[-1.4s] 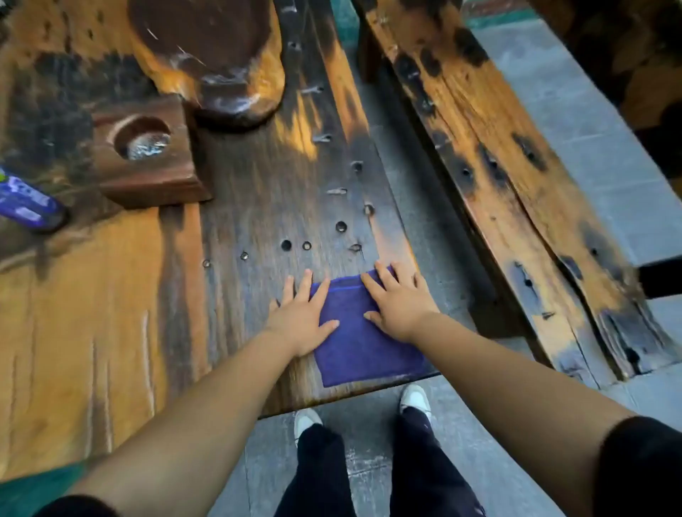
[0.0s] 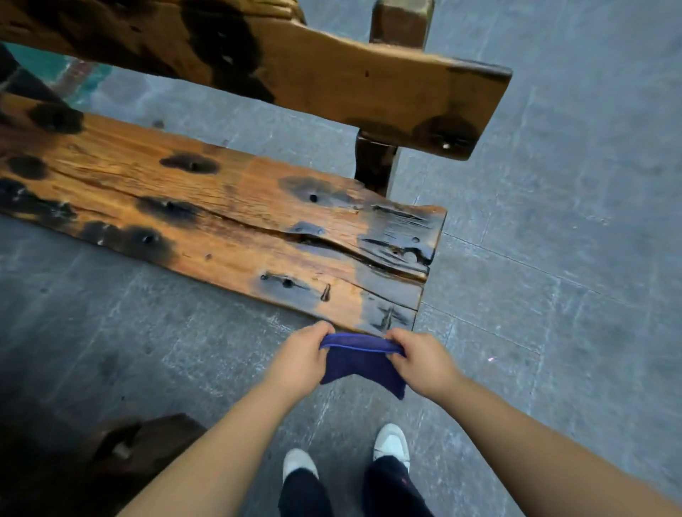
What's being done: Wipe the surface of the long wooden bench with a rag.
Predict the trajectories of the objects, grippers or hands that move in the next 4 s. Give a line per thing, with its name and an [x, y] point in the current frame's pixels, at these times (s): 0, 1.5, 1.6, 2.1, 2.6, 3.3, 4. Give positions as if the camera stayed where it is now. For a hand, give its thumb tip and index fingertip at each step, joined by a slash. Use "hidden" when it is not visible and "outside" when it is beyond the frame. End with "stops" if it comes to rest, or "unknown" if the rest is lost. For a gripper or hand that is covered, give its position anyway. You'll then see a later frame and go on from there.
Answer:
purple cloth rag: [362, 359] [373, 211] [374, 205] [365, 226] [329, 299] [278, 278] [206, 254]
left hand: [330, 348]/[335, 348] [372, 209]/[370, 189] [372, 204]/[370, 184] [360, 232]/[352, 214] [343, 312]/[319, 308] [279, 281]/[257, 280] [203, 256]/[183, 256]
right hand: [393, 354]/[386, 350] [376, 213]/[380, 195] [377, 207]/[380, 190] [366, 233]/[366, 214] [350, 306]/[328, 295] [281, 277]/[265, 269] [205, 253]/[191, 245]

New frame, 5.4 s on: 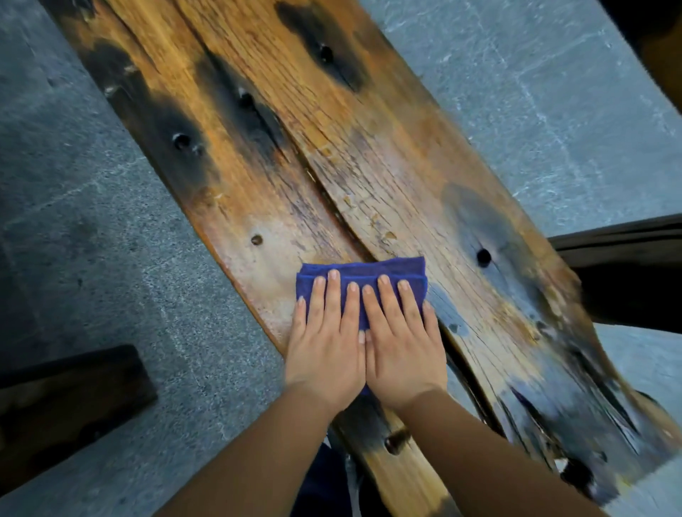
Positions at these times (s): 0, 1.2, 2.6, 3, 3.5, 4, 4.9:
purple cloth rag: [362, 320] [409, 167] [345, 154] [261, 229] [238, 192] [179, 92] [175, 77]
left hand: [360, 329]/[345, 285] [406, 161]/[400, 118] [340, 150]/[331, 113] [258, 242]/[236, 211] [235, 197]/[220, 161] [174, 91]/[157, 64] [173, 83]/[155, 55]
right hand: [366, 332]/[371, 292] [410, 164]/[419, 127] [345, 152]/[352, 119] [268, 240]/[262, 207] [236, 194]/[239, 155] [182, 91]/[179, 62] [177, 77]/[173, 51]

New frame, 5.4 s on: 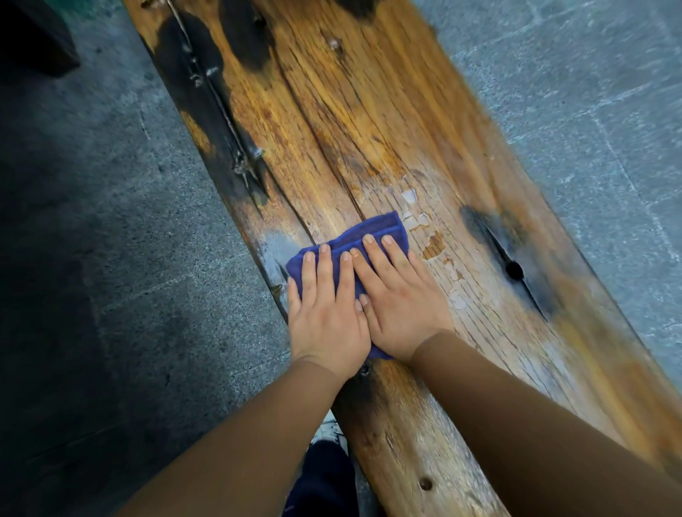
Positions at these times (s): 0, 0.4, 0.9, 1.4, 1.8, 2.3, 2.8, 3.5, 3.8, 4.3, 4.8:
purple cloth rag: [356, 286] [439, 397] [449, 320] [458, 163] [459, 134] [458, 139] [334, 274] [294, 237] [273, 182] [244, 102] [237, 70]
left hand: [355, 298]/[339, 256] [438, 411]/[429, 358] [441, 320]/[444, 273] [453, 161]/[460, 123] [458, 130]/[469, 93] [457, 130]/[468, 92] [328, 281]/[314, 236] [285, 228]/[269, 186] [267, 174]/[247, 140] [237, 85]/[222, 55] [230, 55]/[215, 24]
right hand: [363, 293]/[361, 255] [444, 408]/[452, 364] [448, 319]/[465, 279] [459, 162]/[477, 130] [461, 135]/[483, 105] [460, 137]/[480, 102] [339, 288]/[340, 247] [295, 228]/[292, 194] [271, 170]/[266, 141] [243, 84]/[241, 58] [231, 51]/[231, 31]

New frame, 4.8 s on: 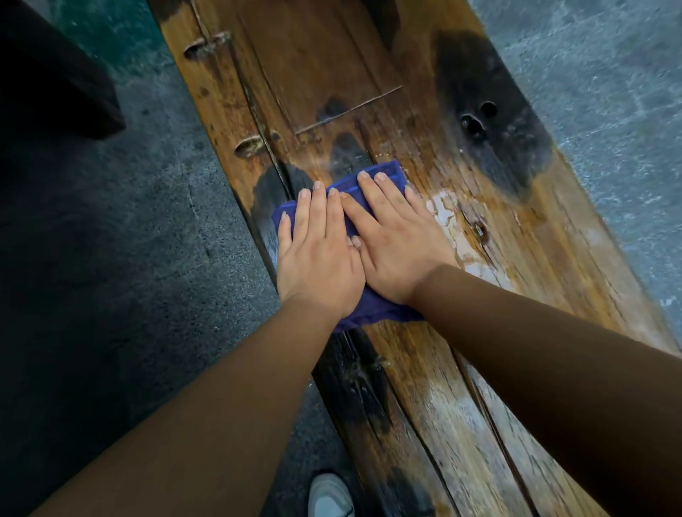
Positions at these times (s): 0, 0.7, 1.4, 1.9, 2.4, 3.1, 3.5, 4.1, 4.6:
purple cloth rag: [352, 247] [375, 293] [494, 463] [496, 276] [485, 166] [482, 132] [482, 138] [374, 272] [354, 188]
left hand: [348, 235]/[328, 188] [372, 287]/[357, 235] [491, 450]/[485, 386] [497, 263]/[486, 210] [490, 145]/[482, 99] [486, 115]/[480, 69] [484, 118]/[478, 72] [371, 266]/[363, 219] [351, 178]/[345, 134]
right hand: [351, 232]/[345, 193] [380, 285]/[380, 243] [493, 450]/[508, 399] [499, 267]/[500, 224] [493, 149]/[498, 113] [491, 114]/[496, 85] [491, 115]/[497, 87] [377, 272]/[386, 236] [357, 179]/[366, 138]

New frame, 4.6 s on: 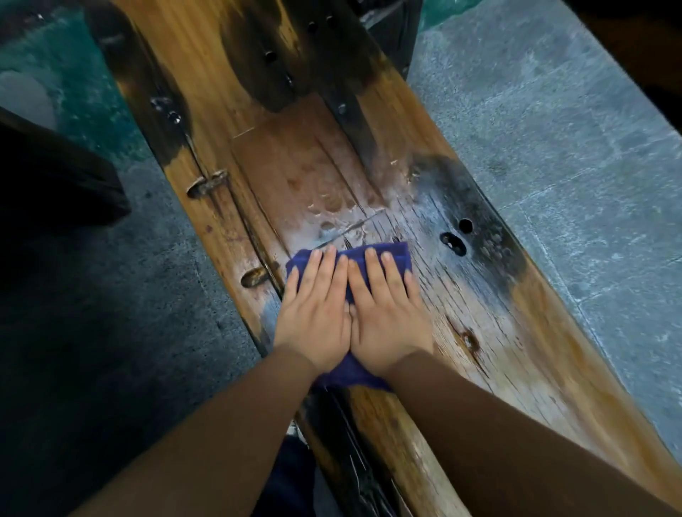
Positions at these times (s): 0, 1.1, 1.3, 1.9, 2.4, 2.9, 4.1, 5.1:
purple cloth rag: [350, 309] [343, 84] [341, 76] [307, 165] [246, 219] [206, 126] outside [259, 93]
left hand: [346, 301]/[337, 257] [340, 62]/[340, 26] [340, 50]/[341, 14] [302, 155]/[293, 119] [239, 213]/[223, 180] [196, 108]/[183, 82] outside [256, 83]/[250, 49]
right hand: [352, 303]/[356, 260] [343, 61]/[355, 35] [343, 52]/[356, 26] [307, 156]/[311, 126] [247, 214]/[245, 186] [201, 111]/[201, 85] outside [260, 80]/[270, 62]

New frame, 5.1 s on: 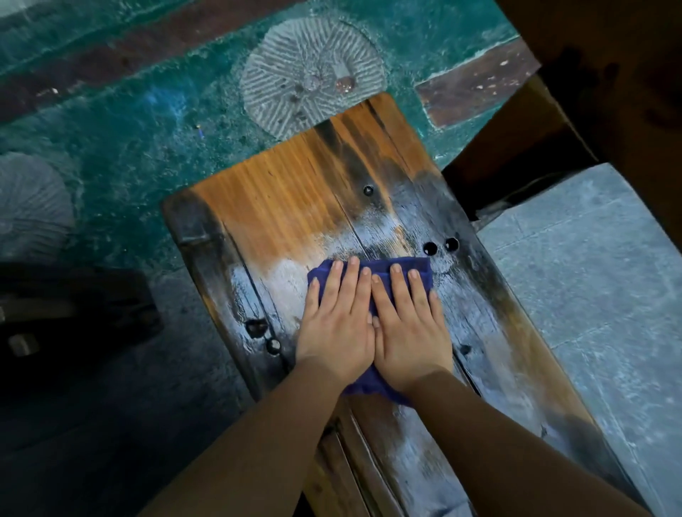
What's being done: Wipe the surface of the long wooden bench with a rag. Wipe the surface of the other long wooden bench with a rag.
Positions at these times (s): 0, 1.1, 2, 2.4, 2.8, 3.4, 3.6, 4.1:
purple cloth rag: [372, 325] [373, 124] [357, 139] [293, 88] hidden hidden hidden hidden
left hand: [368, 312]/[360, 268] [370, 97]/[364, 85] [340, 151]/[333, 114] [212, 44]/[239, 50] unknown
right hand: [375, 313]/[378, 277] [370, 98]/[374, 87] [374, 158]/[386, 113] [345, 88]/[352, 85] unknown

